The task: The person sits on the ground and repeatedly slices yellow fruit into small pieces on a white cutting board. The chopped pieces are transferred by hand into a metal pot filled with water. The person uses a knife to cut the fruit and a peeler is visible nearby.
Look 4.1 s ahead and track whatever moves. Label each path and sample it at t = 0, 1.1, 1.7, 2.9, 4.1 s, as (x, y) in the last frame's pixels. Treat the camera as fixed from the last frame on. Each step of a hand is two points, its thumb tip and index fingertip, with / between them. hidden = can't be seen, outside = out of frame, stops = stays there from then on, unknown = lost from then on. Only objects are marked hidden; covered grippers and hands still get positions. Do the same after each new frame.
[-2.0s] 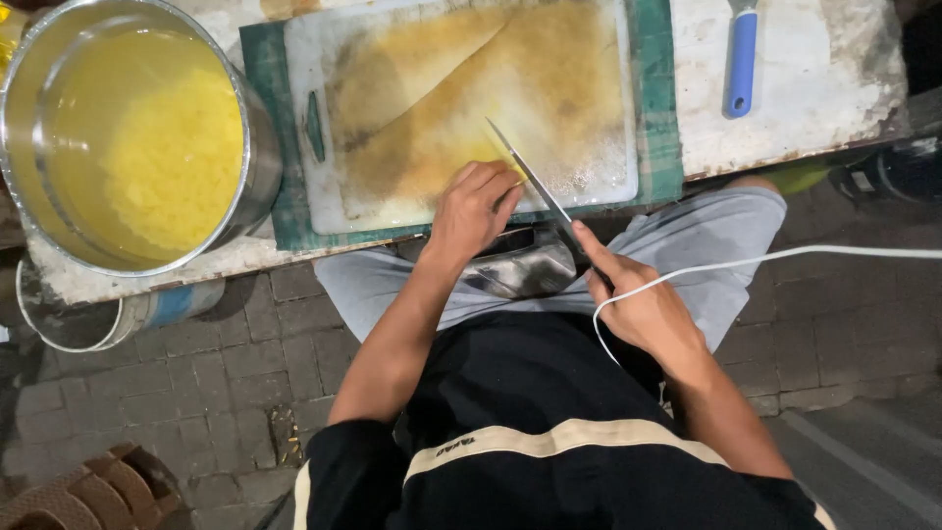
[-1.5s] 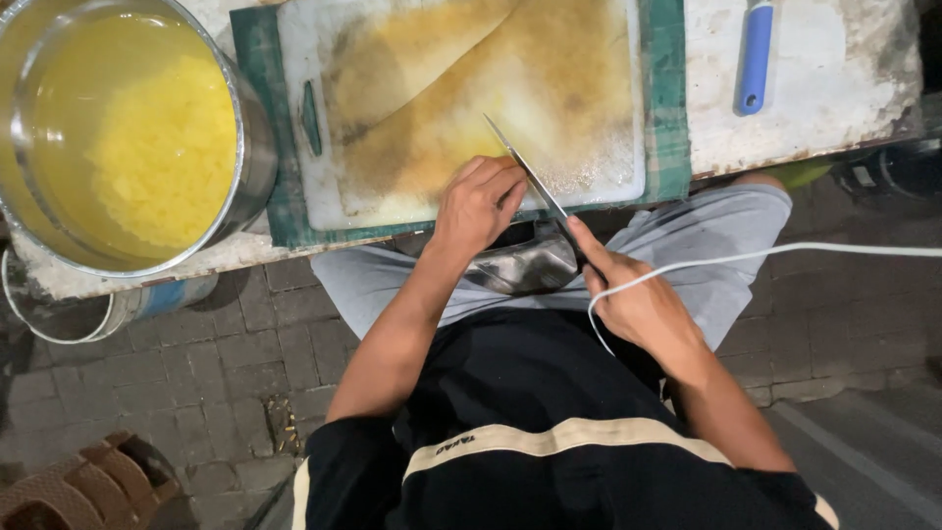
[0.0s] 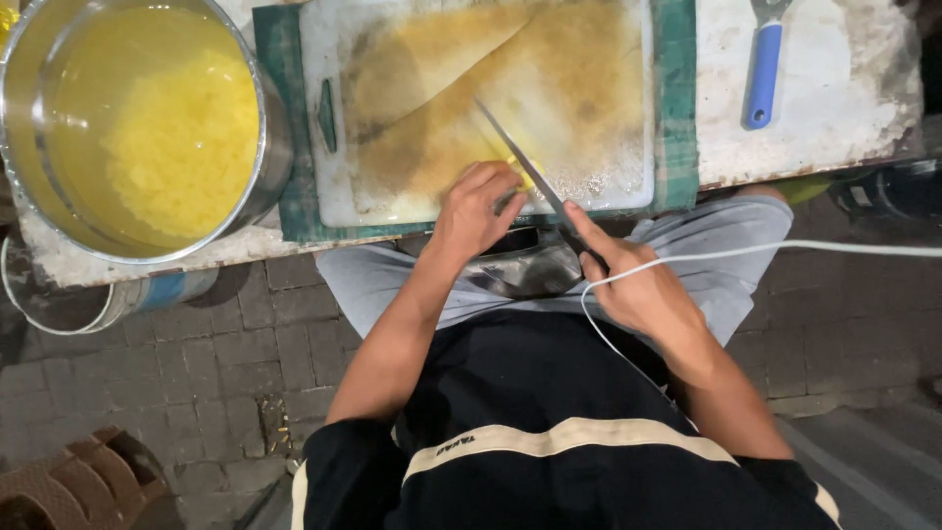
black-handled kitchen knife: (548, 194) (588, 197) (545, 207) (220, 146) (610, 148)
left hand: (522, 190)/(523, 185) (517, 190)/(510, 147) (527, 186)/(532, 162) (96, 159)/(103, 142) (318, 96)/(314, 93)
right hand: (590, 263)/(569, 207) (608, 248)/(602, 199) (562, 254)/(558, 201) (331, 189)/(252, 142) (607, 221)/(631, 146)

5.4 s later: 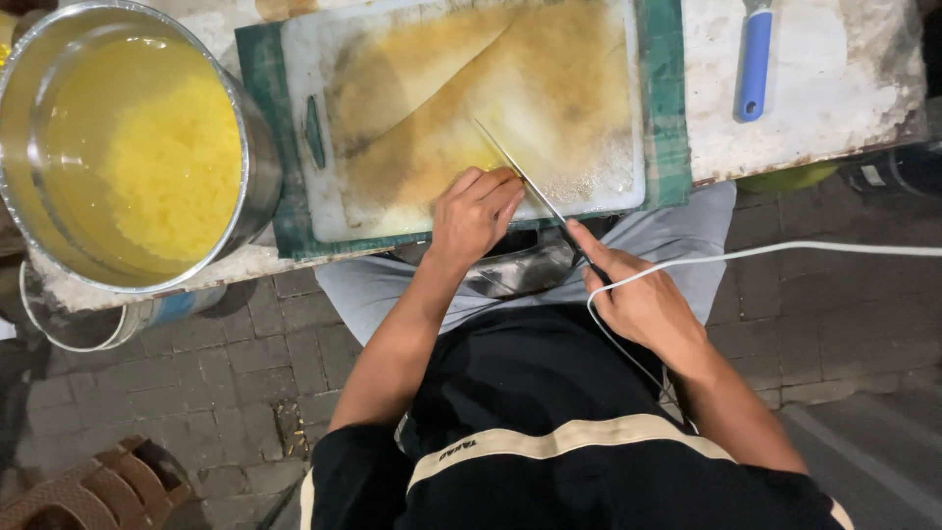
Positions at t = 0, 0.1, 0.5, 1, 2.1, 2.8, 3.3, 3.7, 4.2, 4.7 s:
black-handled kitchen knife: (548, 205) (547, 203) (542, 195) (583, 204) (542, 216) (533, 205) (533, 211) (568, 213) (532, 220) (388, 203)
left hand: (521, 191)/(524, 189) (520, 189)/(523, 187) (519, 191)/(522, 189) (520, 190)/(528, 174) (510, 189)/(510, 185) (504, 192)/(503, 185) (504, 192)/(505, 192) (494, 190)/(489, 163) (503, 191)/(520, 181) (342, 198)/(345, 174)
right hand: (589, 276)/(569, 225) (590, 276)/(569, 226) (576, 249)/(555, 196) (601, 259)/(592, 196) (581, 282)/(561, 230) (568, 267)/(545, 214) (565, 257)/(540, 203) (596, 260)/(585, 213) (559, 267)/(552, 216) (446, 256)/(413, 192)

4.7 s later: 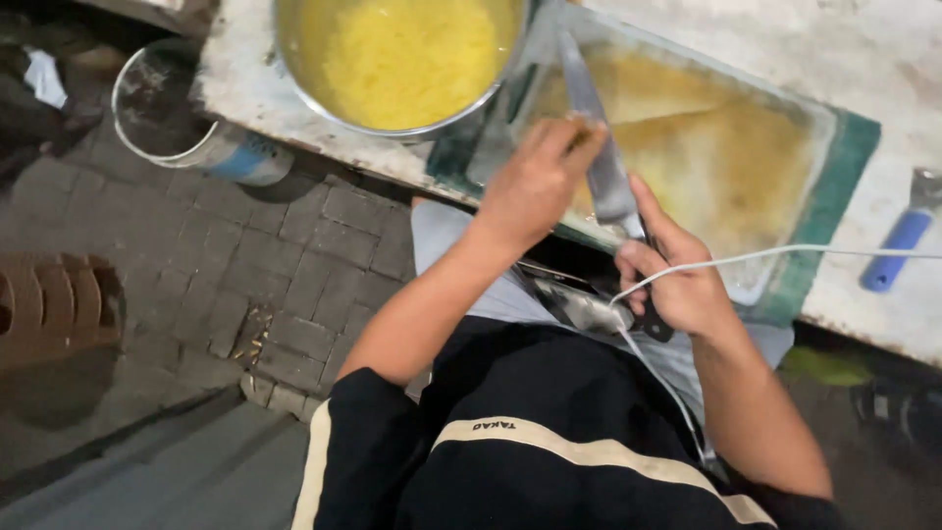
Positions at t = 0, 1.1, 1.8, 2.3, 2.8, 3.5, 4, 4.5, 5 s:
black-handled kitchen knife: (608, 180) (767, 251) (752, 247) (730, 263) (704, 258) (706, 254) (698, 254) (708, 260) (742, 280)
yellow fruit piece: hidden hidden (476, 45) (676, 219) (680, 222) (683, 220) (677, 221) (680, 219) (663, 216)
left hand: (586, 153)/(601, 136) (426, 44)/(425, 59) (489, 22)/(513, 22) (676, 227)/(669, 232) (678, 229)/(676, 233) (681, 227)/(682, 229) (676, 225)/(676, 229) (670, 225)/(670, 229) (666, 230)/(659, 215)
right hand: (628, 247)/(636, 182) (752, 308)/(801, 256) (739, 307)/(779, 254) (706, 312)/(748, 259) (707, 323)/(715, 274) (715, 310)/(714, 260) (705, 319)/(707, 265) (713, 314)/(718, 268) (733, 326)/(749, 279)

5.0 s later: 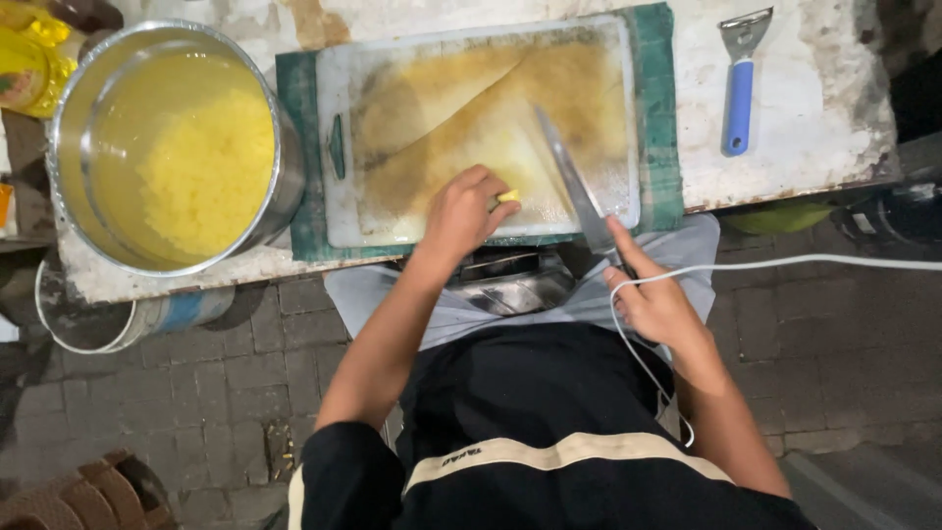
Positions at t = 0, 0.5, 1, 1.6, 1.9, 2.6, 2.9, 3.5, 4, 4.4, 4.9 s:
black-handled kitchen knife: (592, 224) (542, 232) (529, 224) (524, 225) (523, 226) (556, 240) (527, 239) (335, 201) (420, 161) (587, 175) (571, 217)
left hand: (517, 207)/(504, 196) (503, 210)/(490, 197) (501, 206)/(495, 200) (496, 208)/(491, 200) (498, 209)/(494, 204) (500, 209)/(512, 187) (497, 206)/(512, 198) (280, 176)/(272, 159) (163, 140)/(166, 167) (252, 143)/(225, 114) (223, 201)/(244, 152)
right hand: (604, 269)/(598, 219) (573, 282)/(555, 234) (559, 267)/(538, 220) (561, 275)/(541, 228) (557, 276)/(535, 227) (579, 278)/(569, 236) (551, 280)/(543, 233) (398, 252)/(363, 190) (468, 213)/(446, 145) (601, 233)/(617, 165) (593, 262)/(592, 200)

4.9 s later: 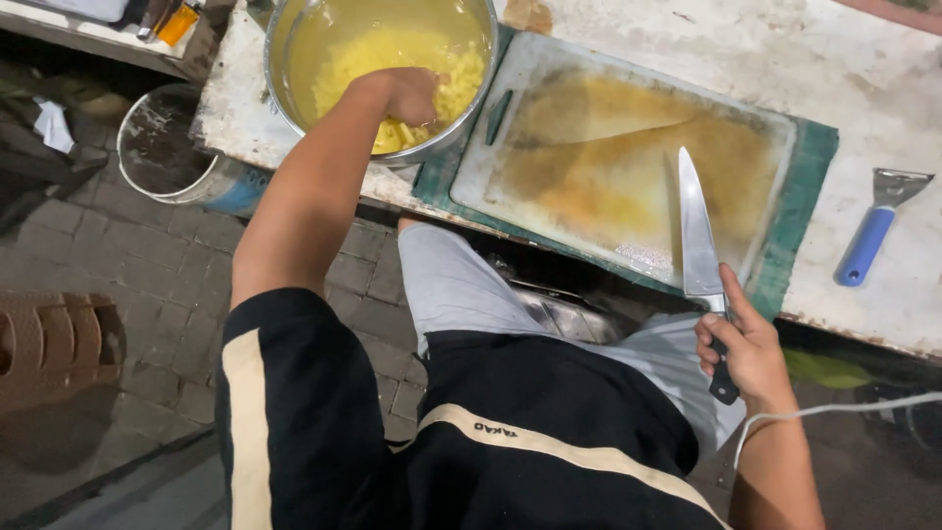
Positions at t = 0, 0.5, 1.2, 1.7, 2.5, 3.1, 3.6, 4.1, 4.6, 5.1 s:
black-handled kitchen knife: (701, 271) (698, 268) (692, 273) (714, 258) (701, 254) (673, 262) (677, 277) (668, 278) (669, 256) (667, 280)
yellow fruit chunk: hidden (422, 42) hidden hidden (605, 133) (650, 221) (655, 212) stops
left hand: (413, 113)/(442, 81) (443, 72)/(411, 19) (434, 93)/(444, 89) (404, 42)/(424, 32) (580, 110)/(587, 99) (648, 243)/(653, 232) (655, 233)/(654, 228) stops
right hand: (706, 319)/(727, 265) (703, 317)/(724, 264) (696, 320)/(717, 266) (704, 313)/(738, 264) (694, 310)/(720, 268) (683, 331)/(686, 288) (688, 333)/(684, 285) (684, 337)/(677, 288) (688, 324)/(685, 276) (683, 341)/(678, 291)

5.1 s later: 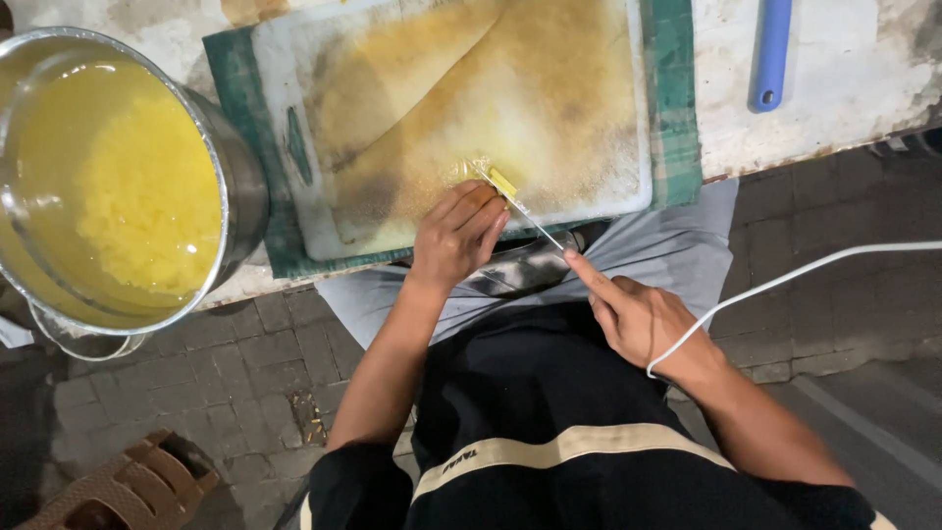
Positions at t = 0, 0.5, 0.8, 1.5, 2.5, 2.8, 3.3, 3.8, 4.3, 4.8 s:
black-handled kitchen knife: (556, 244) (545, 232) (550, 246) (544, 241) (548, 241) (536, 246) (530, 239) (536, 234) (529, 245) (523, 241)
yellow fruit chunk: (499, 185) (499, 188) (499, 190) (499, 190) (492, 203) (489, 205) (483, 199) (491, 207) stops
left hand: (510, 212)/(509, 205) (506, 216)/(509, 210) (503, 218)/(507, 215) (499, 216)/(504, 214) (508, 213)/(488, 193) (498, 215)/(493, 203) (496, 212)/(493, 205) (493, 217)/(486, 205) stops
right hand: (600, 304)/(572, 253) (594, 287)/(567, 238) (597, 310)/(571, 258) (585, 292)/(562, 243) (591, 309)/(570, 260) (580, 316)/(555, 262) (578, 312)/(552, 259) (585, 304)/(560, 251) (578, 314)/(548, 262) (569, 300)/(539, 245)

